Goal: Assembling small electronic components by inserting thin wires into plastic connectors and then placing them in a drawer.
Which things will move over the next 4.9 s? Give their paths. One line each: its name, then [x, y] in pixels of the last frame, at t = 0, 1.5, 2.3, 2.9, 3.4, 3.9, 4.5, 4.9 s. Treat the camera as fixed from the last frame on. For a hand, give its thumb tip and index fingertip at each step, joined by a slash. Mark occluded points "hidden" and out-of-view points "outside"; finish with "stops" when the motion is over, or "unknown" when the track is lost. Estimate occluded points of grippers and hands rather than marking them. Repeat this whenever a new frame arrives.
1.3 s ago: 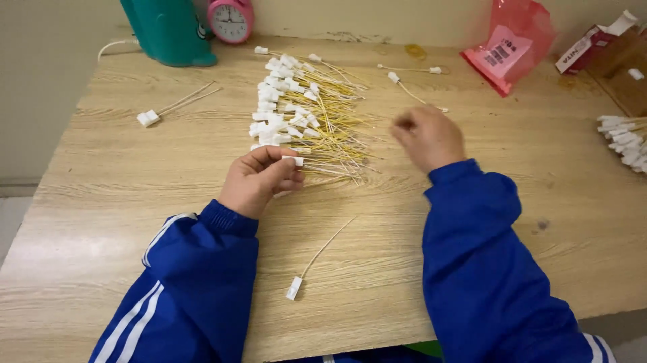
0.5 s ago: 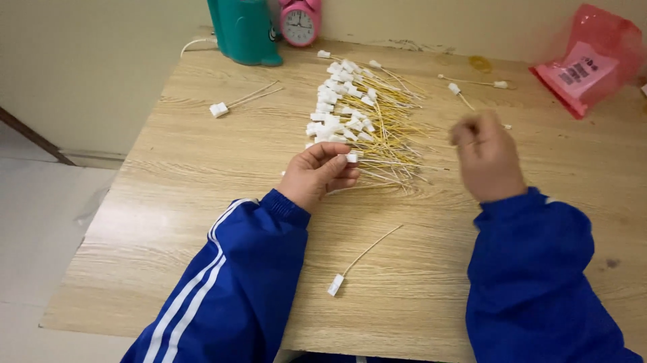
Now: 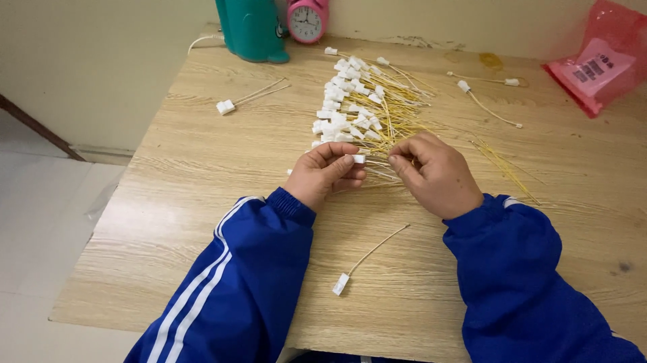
white connector with wire: [342, 283] [342, 283] [342, 283] [342, 283] [367, 189] [366, 172] stops
thin yellow wire: hidden hidden hidden hidden hidden hidden [485, 146] [401, 170]
left hand: [351, 159]/[355, 150] [356, 161]/[360, 153] [361, 166]/[365, 159] [343, 142]/[335, 119] [359, 160]/[365, 162] [361, 171]/[363, 164] [361, 173]/[363, 162] [362, 174]/[369, 161]
right hand: [396, 156]/[392, 154] [390, 162]/[390, 164] [380, 163]/[381, 169] [364, 255]/[364, 239] [392, 192]/[401, 190] [472, 144]/[480, 139] [491, 141]/[490, 151] [408, 170]/[406, 166]

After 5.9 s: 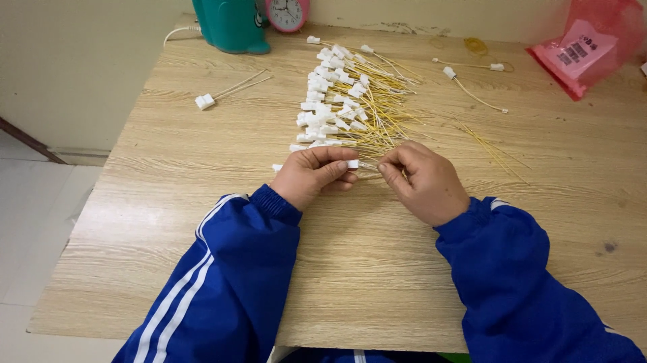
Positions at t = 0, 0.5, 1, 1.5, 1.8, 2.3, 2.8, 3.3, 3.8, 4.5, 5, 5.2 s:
white connector with wire: [353, 164] [356, 168] [359, 171] [337, 143] hidden hidden hidden hidden hidden hidden hidden hidden
thin yellow wire: [374, 164] [373, 166] [369, 170] [365, 137] hidden hidden hidden hidden hidden hidden hidden hidden
small bunch of yellow wires: [490, 149] [490, 149] [490, 149] [490, 149] [490, 149] [474, 145] [417, 151] [378, 164] [381, 169] [378, 171] [373, 174] [370, 175]
left hand: [347, 165]/[354, 154] [350, 169]/[357, 159] [353, 172]/[357, 163] [338, 150]/[336, 128] [327, 142]/[324, 121] [337, 148]/[336, 130] [333, 140]/[338, 121] [340, 144]/[356, 131] [360, 160]/[360, 143] [360, 160]/[358, 145] [360, 160]/[359, 152] [361, 161]/[359, 154]
right hand: [385, 164]/[385, 165] [381, 165]/[384, 168] [373, 168]/[376, 170] [373, 137]/[373, 133] [413, 134]/[419, 115] [484, 147]/[486, 150] [431, 148]/[435, 157] [387, 170]/[381, 165] [389, 174]/[380, 171] [385, 172]/[377, 176] [379, 176]/[373, 179] [381, 178]/[377, 179]

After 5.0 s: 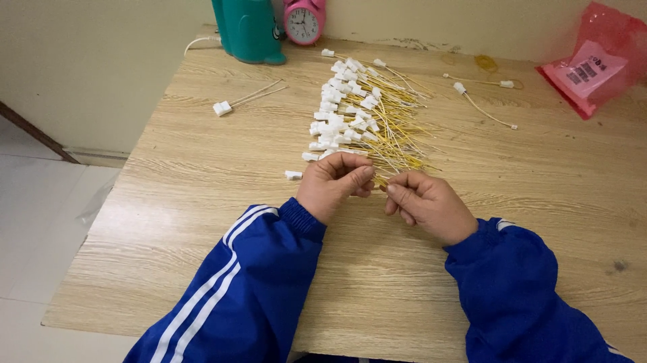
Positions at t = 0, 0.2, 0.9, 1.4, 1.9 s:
small bunch of yellow wires: [384, 185] [378, 186] [388, 182] [401, 174] [461, 169]
white connector pair with two white wires: [222, 108] [222, 108] [222, 108] [224, 108] [240, 113]
left hand: [371, 170]/[370, 162] [372, 171]/[370, 165] [314, 125]/[314, 113] [228, 114]/[219, 111] [237, 118]/[237, 106]
right hand: [389, 187]/[383, 189] [391, 188]/[387, 189] [392, 187]/[391, 190] [389, 190]/[387, 192] [398, 184]/[393, 178]

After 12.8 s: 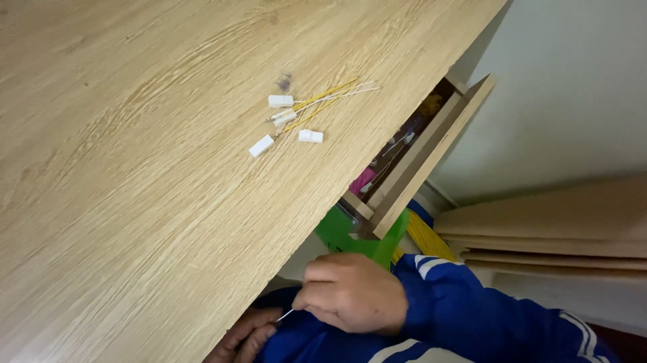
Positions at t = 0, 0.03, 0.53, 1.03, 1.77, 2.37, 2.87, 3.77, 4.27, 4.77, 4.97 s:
white wire with metal tip: [285, 315] [285, 315] [295, 321] [298, 323] [290, 321] [287, 318] [286, 318] [281, 341] hidden hidden hidden
wooden drawer: [425, 159] [425, 159] [425, 159] [425, 159] [412, 180] [416, 169] [413, 166] [413, 166] [418, 165] [405, 189] [405, 189]
left hand: [269, 329]/[282, 317] [269, 329]/[282, 317] [273, 334]/[279, 330] [265, 331]/[272, 338] [261, 336]/[271, 338] [258, 336]/[266, 328] [258, 335]/[265, 330] [251, 346]/[260, 346] [342, 361]/[347, 361] unknown
right hand: [298, 304]/[296, 305] [298, 305]/[296, 306] [312, 311]/[307, 310] [378, 174]/[388, 170] [370, 188]/[372, 161] [402, 143]/[400, 126] [421, 124]/[427, 121] [467, 144]/[463, 136] [446, 161]/[452, 142] [415, 152]/[413, 143] [381, 168]/[387, 163]

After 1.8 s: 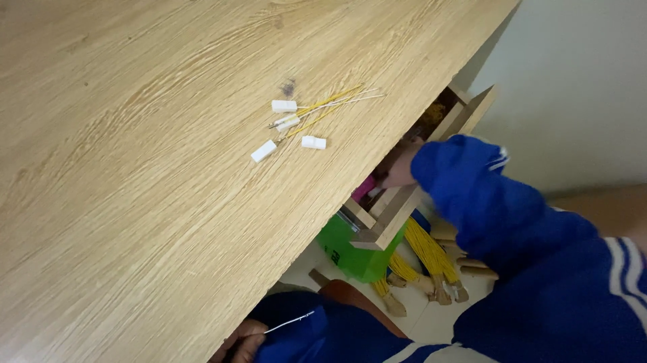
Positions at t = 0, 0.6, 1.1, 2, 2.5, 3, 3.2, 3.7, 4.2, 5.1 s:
white wire with metal tip: [289, 323] [287, 320] [286, 320] [282, 344] hidden hidden hidden [33, 362] [4, 256] outside
wooden drawer: [414, 184] [418, 172] [415, 169] [415, 169] [421, 168] [411, 191] [411, 191] [411, 191] [411, 191] [402, 149]
left hand: [261, 338]/[270, 340] [257, 337]/[265, 330] [257, 337]/[265, 332] [252, 348]/[260, 348] outside unknown
right hand: [371, 190]/[374, 164] [404, 146]/[402, 129] [423, 128]/[428, 125] [470, 148]/[466, 141] [449, 165]/[454, 146] [419, 155]/[417, 146] [383, 170]/[390, 166] [380, 170]/[369, 151] [383, 173]/[381, 154] [410, 136]/[410, 122]

